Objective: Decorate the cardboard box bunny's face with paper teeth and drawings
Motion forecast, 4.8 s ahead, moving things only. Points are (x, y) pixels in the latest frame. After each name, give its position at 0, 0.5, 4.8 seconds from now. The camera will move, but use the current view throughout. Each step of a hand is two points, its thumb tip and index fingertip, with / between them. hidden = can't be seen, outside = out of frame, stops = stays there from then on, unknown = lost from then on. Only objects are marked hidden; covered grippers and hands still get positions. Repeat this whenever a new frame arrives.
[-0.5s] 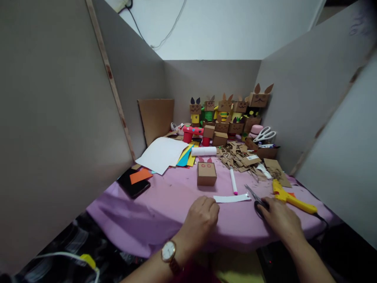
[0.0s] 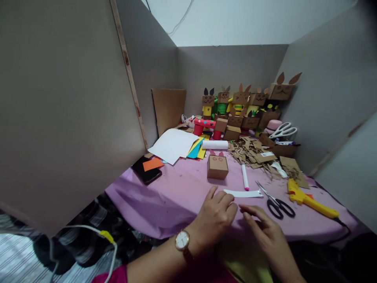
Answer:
left hand: (235, 208)/(235, 212) (231, 212)/(232, 216) (231, 222)/(232, 224)
right hand: (245, 214)/(239, 210) (238, 217)/(232, 213) (235, 228)/(227, 226)

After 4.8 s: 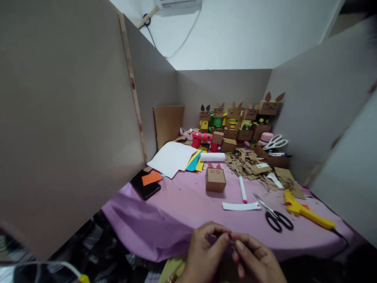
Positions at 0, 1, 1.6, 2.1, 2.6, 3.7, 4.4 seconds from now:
tiny white paper cutout: hidden hidden (214, 214) (222, 202) (229, 191) (211, 168) hidden
left hand: (231, 236)/(232, 238) (226, 194)/(224, 205) (210, 185)/(210, 190) (209, 188)/(209, 192) (206, 181)/(206, 183) (210, 183)/(207, 169) (210, 181)/(207, 170)
right hand: (235, 242)/(228, 241) (228, 201)/(226, 205) (226, 208)/(224, 211) (218, 225)/(214, 225) (225, 187)/(223, 193) (218, 169)/(212, 171) (223, 177)/(212, 173)

